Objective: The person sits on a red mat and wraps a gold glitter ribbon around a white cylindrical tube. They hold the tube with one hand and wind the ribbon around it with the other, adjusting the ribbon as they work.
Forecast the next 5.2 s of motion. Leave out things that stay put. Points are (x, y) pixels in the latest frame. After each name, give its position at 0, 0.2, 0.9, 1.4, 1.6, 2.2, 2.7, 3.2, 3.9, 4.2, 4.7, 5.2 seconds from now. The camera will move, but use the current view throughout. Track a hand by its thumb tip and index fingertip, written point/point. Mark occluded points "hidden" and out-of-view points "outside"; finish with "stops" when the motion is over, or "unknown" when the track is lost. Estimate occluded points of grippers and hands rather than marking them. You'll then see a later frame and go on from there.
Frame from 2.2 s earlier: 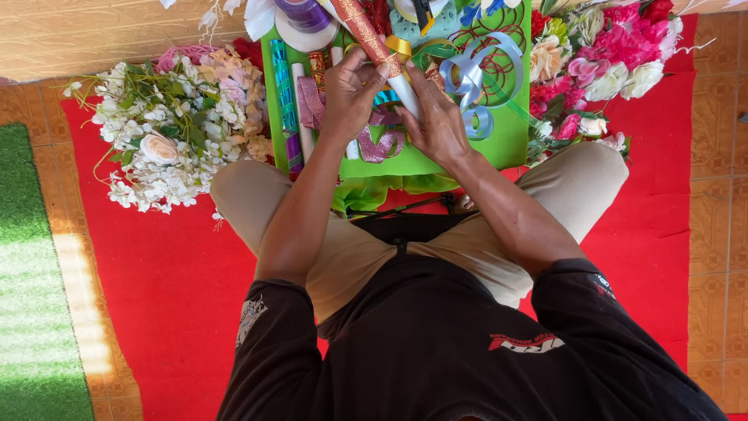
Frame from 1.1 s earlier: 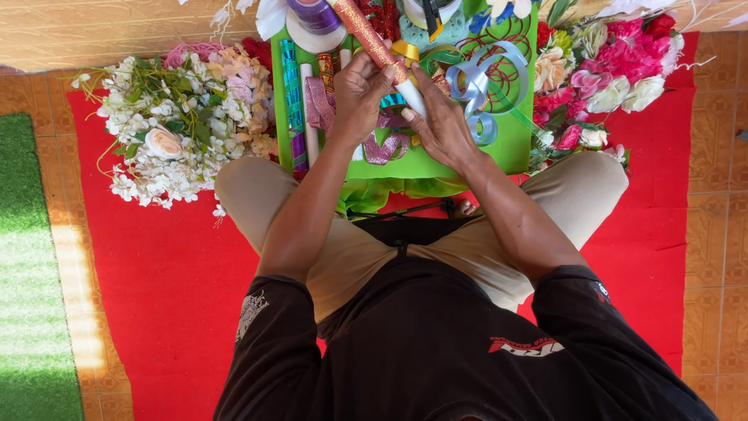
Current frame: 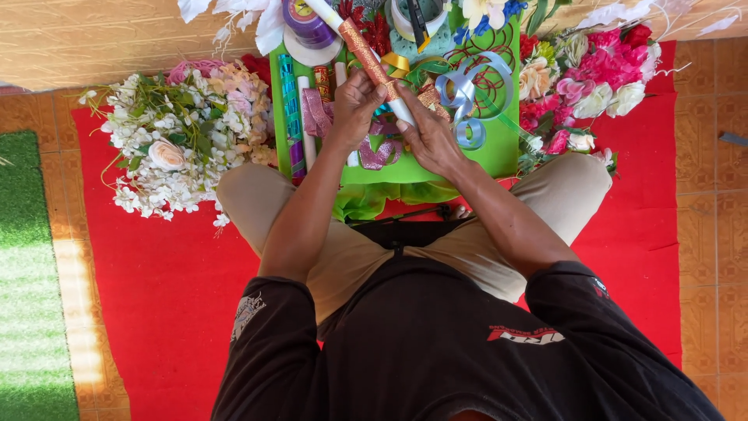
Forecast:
white tube wrapped in gold glitter ribbon: (378, 75) (379, 76) (391, 87) (380, 88) (379, 85) (375, 89) (377, 83) (384, 77) (350, 78) (348, 80) (336, 81) (345, 84)
left hand: (388, 89)/(386, 67) (389, 90)/(389, 69) (389, 85)/(393, 75) (362, 67)/(360, 50) (365, 66)/(363, 52) (352, 60)/(351, 51) (379, 74)/(372, 64) (398, 92)/(400, 81) (352, 66)/(356, 60) (351, 66)/(353, 64) (334, 58)/(338, 54) (345, 66)/(351, 60)
right hand: (399, 122)/(400, 84) (400, 120)/(398, 87) (411, 108)/(405, 82) (399, 116)/(394, 93) (402, 115)/(399, 90) (397, 118)/(393, 95) (398, 117)/(394, 94) (404, 111)/(402, 86) (473, 70)/(466, 56) (481, 74)/(476, 63) (459, 91)/(471, 62) (491, 56)/(501, 42)

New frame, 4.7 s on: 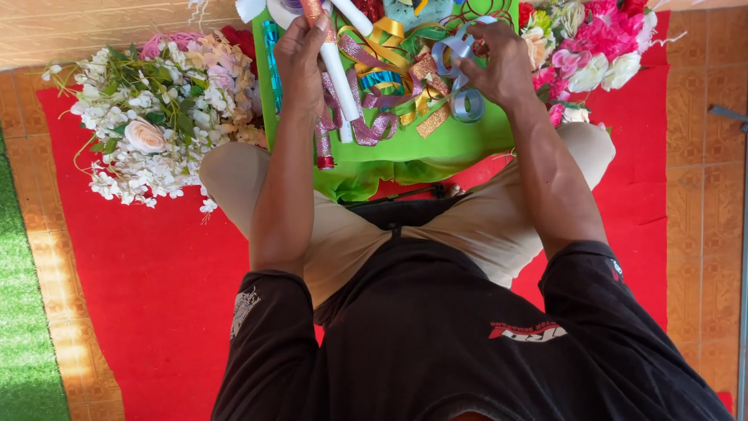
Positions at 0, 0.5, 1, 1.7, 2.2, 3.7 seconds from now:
white tube wrapped in gold glitter ribbon: (327, 47) (337, 50) (340, 55) (339, 61) (343, 62) (346, 61)
curled light blue ribbon: (459, 66) (466, 53) (466, 53) (476, 46) stops
loose gold glitter ribbon strip: (429, 82) (429, 82) (429, 82) (436, 82) (430, 80) (438, 67)
left hand: (325, 21)/(329, 16) (337, 29)/(343, 23) (339, 30)/(343, 23) (338, 32)/(341, 32) (343, 35)/(347, 31) (346, 37)/(348, 26)
right hand: (457, 60)/(470, 27) (491, 20)/(501, 4) (488, 22)/(496, 29) (440, 76)/(432, 78) (429, 101)/(433, 95) (456, 72)/(444, 67)

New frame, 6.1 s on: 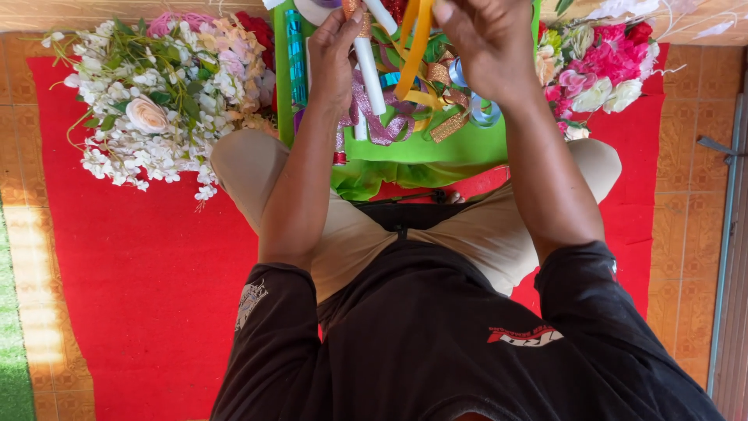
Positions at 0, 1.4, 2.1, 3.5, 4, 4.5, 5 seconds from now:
white tube wrapped in gold glitter ribbon: (362, 44) (415, 65) (360, 39) (410, 52) (420, 61) (422, 66) (406, 52)
yellow-gold satin ribbon: hidden (451, 67) (448, 26) (448, 50) (452, 46) (453, 56) (441, 57)
left hand: (360, 19)/(365, 5) (417, 69)/(427, 63) (352, 19)/outside (418, 56)/(421, 52) (427, 71)/(431, 63) (432, 71)/(435, 69) (415, 58)/(422, 50)

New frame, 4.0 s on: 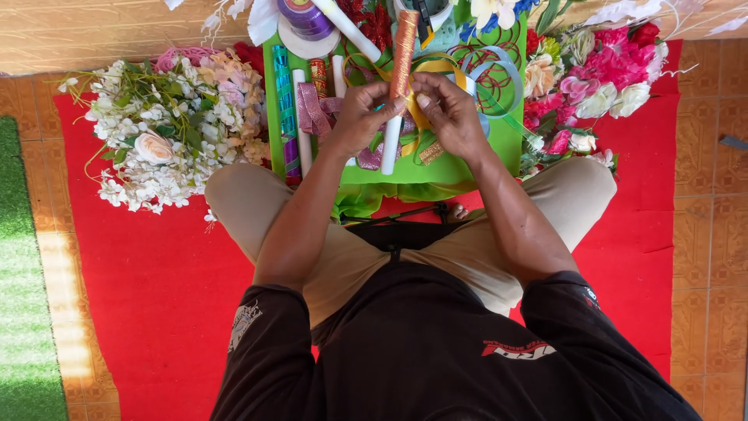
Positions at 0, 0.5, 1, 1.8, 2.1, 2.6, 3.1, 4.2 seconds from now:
white tube wrapped in gold glitter ribbon: (399, 92) (398, 99) (383, 86) (389, 90) (391, 92) (390, 90) (385, 84) (396, 84)
left hand: (404, 102)/(409, 93) (408, 104)/(413, 101) (391, 92)/(398, 83) (397, 96)/(401, 89) (397, 94)/(401, 89) (397, 93)/(402, 85) (390, 88)/(396, 79) (396, 91)/(398, 78)
right hand: (419, 99)/(414, 79) (432, 87)/(419, 79) (423, 100)/(422, 78) (414, 102)/(412, 87) (413, 104)/(409, 99) (414, 105)/(411, 97) (418, 99)/(415, 97) (418, 94)/(418, 99)

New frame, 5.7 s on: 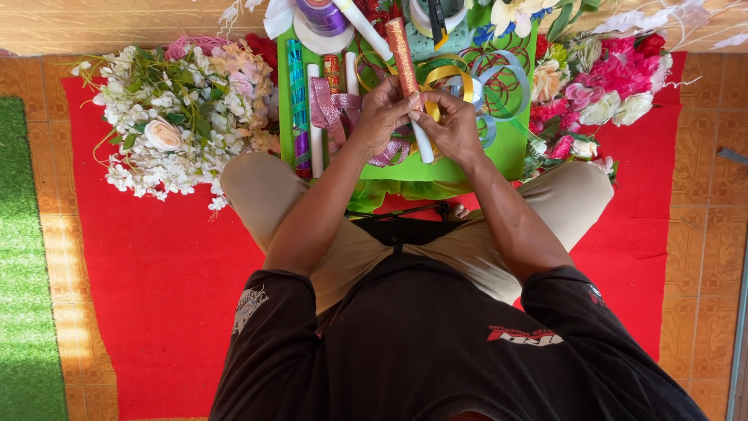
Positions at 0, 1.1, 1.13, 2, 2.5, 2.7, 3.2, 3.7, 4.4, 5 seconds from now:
white tube wrapped in gold glitter ribbon: (410, 90) (421, 90) (422, 90) (409, 103) (420, 122) stops
plain white tube: (360, 22) (364, 24) (363, 24) (358, 14) (388, 38) (401, 52) (402, 52) (429, 89) (431, 95) (425, 94)
yellow-gold satin ribbon: (444, 84) (454, 90) (456, 90) (453, 88) (451, 89) (452, 106) stops
left hand: (417, 97)/(412, 90) (350, 17)/(336, 21) (352, 17)/(336, 23) (360, 13)/(350, 12) (389, 41)/(379, 35) (407, 69)/(396, 64) (400, 76)/(393, 56) (427, 99)/(418, 83) (431, 104)/(419, 90) (419, 96)/(419, 85)
right hand: (410, 113)/(414, 97) (415, 103)/(420, 91) (416, 103)/(421, 92) (414, 118)/(417, 109) (423, 100)/(427, 95) (419, 103)/(428, 88) (414, 109)/(414, 87) (432, 94)/(430, 85) (435, 93)/(432, 95) (441, 88)/(436, 90)

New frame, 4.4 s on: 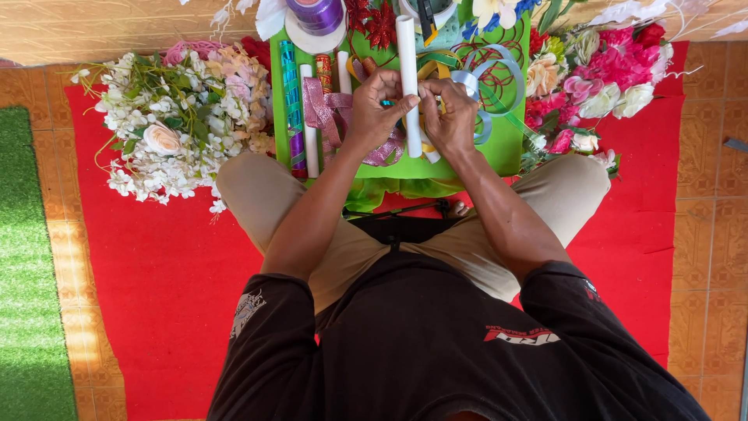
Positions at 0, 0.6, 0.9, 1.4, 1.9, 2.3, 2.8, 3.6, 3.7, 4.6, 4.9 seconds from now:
white tube wrapped in gold glitter ribbon: (397, 117) (397, 117) (397, 117) (397, 117) (397, 117) (397, 117) (397, 117) (397, 117) (397, 117) (419, 136) (429, 117)
plain white tube: (409, 87) (406, 87) (378, 63) (350, 16) (358, 11) (356, 9) (356, 9) (362, 31) (365, 31) (357, 69) (357, 69)
left hand: (420, 99)/(408, 86) (408, 92)/(408, 81) (376, 60)/(377, 48) (348, 11)/outside (364, 13)/outside (370, 20)/outside (367, 23)/(360, 7) (360, 73)/(347, 60) (360, 69)/(347, 46) (395, 78)/(378, 64) (405, 58)/(384, 57)
right hand: (424, 88)/(421, 90) (431, 83)/(426, 85) (439, 80)/(434, 83) (432, 84)/(426, 90) (424, 87)/(420, 95) (423, 88)/(418, 94) (420, 90)/(415, 96) (421, 90)/(416, 97) (424, 89)/(419, 97) (427, 93)/(422, 102) (435, 87)/(431, 92)

